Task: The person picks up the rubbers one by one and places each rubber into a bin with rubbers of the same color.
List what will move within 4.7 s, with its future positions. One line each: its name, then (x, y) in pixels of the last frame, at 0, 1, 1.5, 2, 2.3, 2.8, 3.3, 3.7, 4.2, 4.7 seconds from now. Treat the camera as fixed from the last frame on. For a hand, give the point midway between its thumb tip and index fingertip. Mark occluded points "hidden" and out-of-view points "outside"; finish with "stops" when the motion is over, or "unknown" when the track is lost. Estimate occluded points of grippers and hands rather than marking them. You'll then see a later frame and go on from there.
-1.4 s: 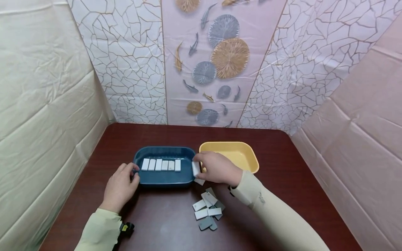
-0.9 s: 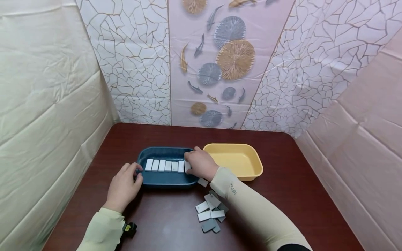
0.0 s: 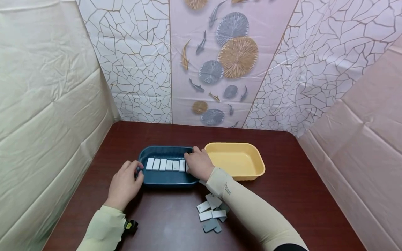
white rubber: (215, 200) (215, 200) (216, 200) (205, 177) (197, 161) (196, 164) stops
right hand: (190, 164) (216, 189) (219, 197) (209, 178) (201, 162) (197, 162) (199, 162) (215, 190) (216, 201) (214, 201)

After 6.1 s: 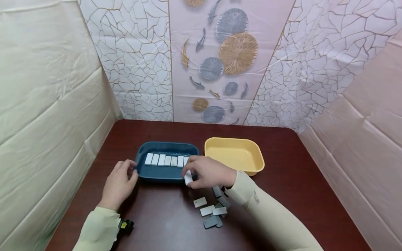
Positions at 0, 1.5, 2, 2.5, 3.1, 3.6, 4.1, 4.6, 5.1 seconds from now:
white rubber: (188, 177) (146, 173) stops
white rubber: (200, 202) (200, 202) (200, 202) (200, 202) (198, 202) (197, 201) (175, 165) (156, 170) (154, 172)
right hand: (189, 179) (150, 171) (154, 166) (196, 175) (202, 202) (202, 201) (177, 166) (161, 169) (158, 172)

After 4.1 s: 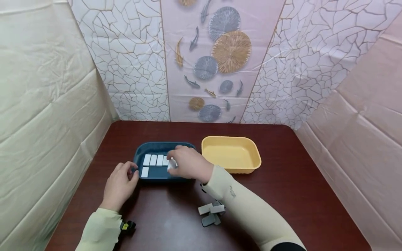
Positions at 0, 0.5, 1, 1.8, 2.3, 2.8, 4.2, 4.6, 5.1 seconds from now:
white rubber: (171, 165) (153, 170) stops
white rubber: (205, 209) (205, 209) (205, 209) (205, 209) (202, 209) (199, 209) (159, 171) stops
right hand: (173, 165) (158, 169) (155, 172) (189, 155) (205, 209) (203, 205) (162, 171) (162, 170) (198, 158)

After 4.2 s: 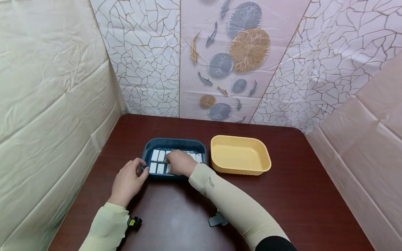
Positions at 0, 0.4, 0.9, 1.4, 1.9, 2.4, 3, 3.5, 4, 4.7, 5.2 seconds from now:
white rubber: (226, 209) (226, 209) (226, 209) (227, 209) (227, 209) (196, 165) (179, 168) stops
right hand: (171, 168) (171, 167) (210, 158) (227, 209) (227, 210) (198, 166) (182, 169) (180, 170) (204, 152) (212, 177) (213, 175)

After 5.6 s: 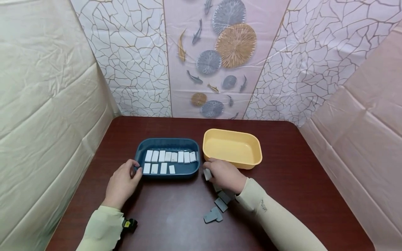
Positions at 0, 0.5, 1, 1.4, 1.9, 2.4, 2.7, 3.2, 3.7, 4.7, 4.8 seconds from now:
white rubber: (207, 174) (190, 158) (180, 168) (180, 168) (181, 169) hidden hidden hidden hidden hidden hidden
gray rubber: (217, 188) (217, 188) (217, 188) (217, 188) (217, 188) (217, 188) (216, 187) (214, 188) (219, 157) (211, 152) (210, 152)
left hand: (145, 167) (145, 168) (145, 167) (145, 167) (153, 161) (214, 163) (217, 163) stops
right hand: (209, 174) (194, 159) (183, 166) (183, 166) (218, 155) (226, 172) (219, 187) (218, 189) (220, 157) (215, 152) (216, 152)

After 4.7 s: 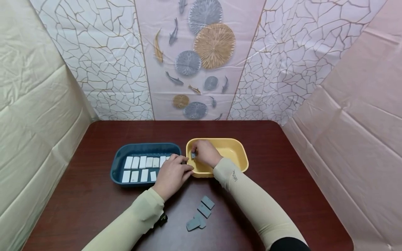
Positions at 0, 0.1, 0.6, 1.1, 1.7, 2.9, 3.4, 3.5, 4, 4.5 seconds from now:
gray rubber: (208, 202) (208, 202) (208, 202) (208, 202) (209, 203) (202, 153) stops
right hand: (199, 155) (199, 155) (198, 155) (206, 189) (212, 204) (205, 153) (204, 155) (204, 155) (203, 156) (207, 195)

